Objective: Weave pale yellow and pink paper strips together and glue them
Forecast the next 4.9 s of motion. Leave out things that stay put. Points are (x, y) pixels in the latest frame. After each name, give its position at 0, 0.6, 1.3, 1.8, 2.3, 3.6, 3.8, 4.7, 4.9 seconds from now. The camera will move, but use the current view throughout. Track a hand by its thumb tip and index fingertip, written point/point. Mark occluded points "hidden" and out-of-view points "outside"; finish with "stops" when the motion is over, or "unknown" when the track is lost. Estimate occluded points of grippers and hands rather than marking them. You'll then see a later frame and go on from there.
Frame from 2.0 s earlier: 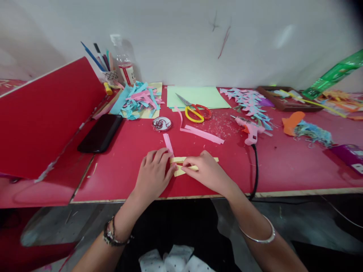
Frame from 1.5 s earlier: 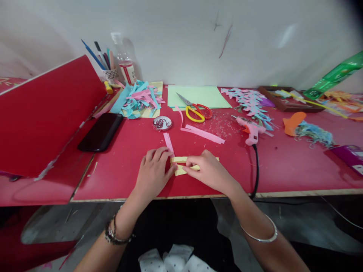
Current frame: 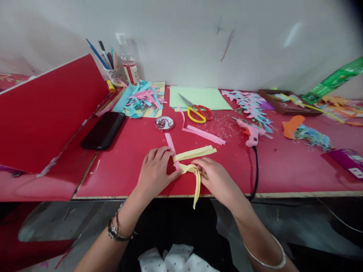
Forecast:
left hand: (179, 169)/(174, 154) (179, 169)/(174, 154) (178, 169)/(174, 155) (179, 169)/(174, 156) (178, 169)/(174, 155) (179, 170)/(174, 155) (179, 170)/(173, 155) (179, 170)/(177, 165) (179, 172)/(177, 172)
right hand: (198, 172)/(190, 166) (201, 176)/(191, 171) (195, 162)/(186, 158) (200, 170)/(184, 162) unknown

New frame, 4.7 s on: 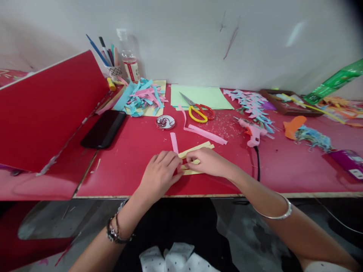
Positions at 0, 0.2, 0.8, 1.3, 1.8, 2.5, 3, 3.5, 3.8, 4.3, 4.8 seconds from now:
left hand: (180, 169)/(178, 165) (180, 171)/(178, 172) (180, 197)/(182, 173) (180, 195)/(183, 173) (181, 199)/(182, 174) (180, 197)/(182, 174) (180, 198)/(182, 174) (180, 198)/(182, 174) (180, 197)/(182, 174) (177, 197)/(182, 172) (176, 202)/(179, 174)
right hand: (187, 165)/(191, 168) (186, 164)/(190, 168) (189, 164)/(196, 171) (200, 158)/(205, 163) (187, 159)/(185, 154) (181, 157)/(189, 160) (185, 157)/(187, 162) (186, 160)/(190, 166) (185, 161)/(191, 166) (194, 161)/(198, 166) (206, 161)/(210, 165)

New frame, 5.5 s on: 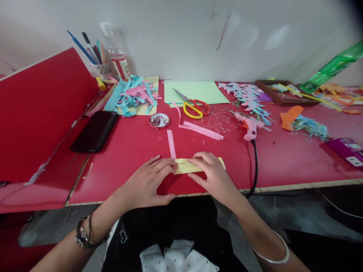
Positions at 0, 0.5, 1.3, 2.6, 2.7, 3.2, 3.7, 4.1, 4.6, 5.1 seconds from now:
bunch of pale yellow paper strips: (189, 165) (187, 165) (189, 164) (186, 164) (185, 164) (182, 165) (185, 165) (188, 165) (192, 161) (196, 161)
right hand: (190, 172)/(187, 162) (193, 169)/(188, 166) (188, 166)/(186, 158) (182, 164)/(176, 157) (182, 163)/(176, 156) (183, 160)/(178, 161) (190, 157)/(182, 157) (194, 155)/(185, 155) (205, 150)/(198, 152) (216, 152)/(202, 145)

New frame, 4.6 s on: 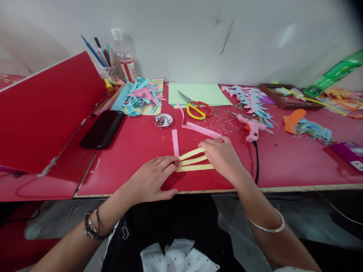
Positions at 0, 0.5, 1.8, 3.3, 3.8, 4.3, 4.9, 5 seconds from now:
bunch of pale yellow paper strips: (194, 160) (198, 160) (191, 161) (183, 158) (185, 162) (186, 162) (188, 163) (189, 164)
left hand: (175, 190)/(178, 172) (175, 189)/(178, 173) (177, 154)/(174, 162) (184, 158)/(177, 162) (183, 154)/(178, 160) (177, 152)/(176, 159) (180, 153)/(179, 158) (181, 154)/(180, 158)
right hand: (208, 149)/(200, 151) (218, 152)/(205, 144) (200, 159)/(191, 147) (184, 150)/(175, 143) (187, 150)/(175, 148) (209, 174)/(203, 165) (206, 173)/(201, 166) (205, 179)/(201, 167)

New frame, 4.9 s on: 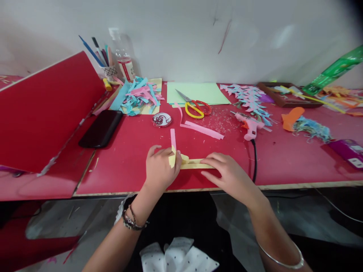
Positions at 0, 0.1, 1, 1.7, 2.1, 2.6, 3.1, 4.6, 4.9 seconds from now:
bunch of pale yellow paper strips: (186, 162) (187, 163) (190, 164) (183, 158) (183, 153) (172, 151) (168, 149) (181, 153) (198, 150)
pink paper strip: (173, 141) (173, 141) (174, 138) (177, 137) (175, 139) (173, 135) (172, 137) (178, 133) (177, 133)
pink paper strip: (201, 130) (201, 130) (201, 130) (201, 130) (201, 130) (199, 128) (182, 115) (191, 178) (191, 177)
left hand: (178, 152)/(177, 157) (179, 153)/(178, 156) (178, 156)/(179, 149) (187, 159)/(183, 161) (179, 157)/(181, 157) (175, 150)/(179, 154) (171, 149)/(175, 151) (182, 160)/(187, 148) (189, 159)/(192, 146)
right hand: (204, 171)/(199, 164) (202, 177)/(199, 165) (210, 187)/(195, 175) (192, 155)/(177, 144) (193, 147)/(177, 131) (203, 130)/(202, 123) (182, 114)/(182, 117) (194, 173)/(183, 172) (194, 174)/(184, 173)

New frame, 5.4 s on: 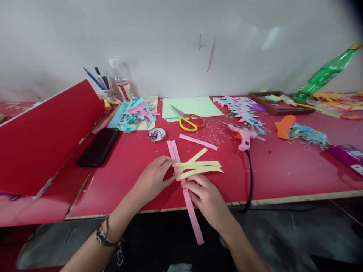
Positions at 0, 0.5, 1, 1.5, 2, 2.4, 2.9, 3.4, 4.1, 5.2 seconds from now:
bunch of pale yellow paper strips: (196, 165) (196, 164) (185, 167) (185, 166) (188, 166) (187, 166) (186, 170) (188, 172) (185, 173) (188, 175)
pink paper strip: (186, 193) (186, 189) (177, 188) stops
left hand: (175, 174)/(177, 164) (177, 176)/(177, 165) (173, 181)/(178, 175) (169, 186)/(177, 178) (165, 190)/(175, 181) (165, 191)/(176, 181) (170, 191)/(175, 180) (177, 185)/(178, 166) (176, 185)/(176, 165) (175, 186)/(173, 178)
right hand: (191, 188)/(180, 190) (194, 184)/(181, 186) (189, 168)/(183, 161) (186, 158)/(185, 162) (190, 164)/(181, 160) (189, 157)/(181, 153) (185, 183)/(180, 175) (183, 187)/(179, 178) (187, 168)/(177, 159) (184, 165)/(178, 163)

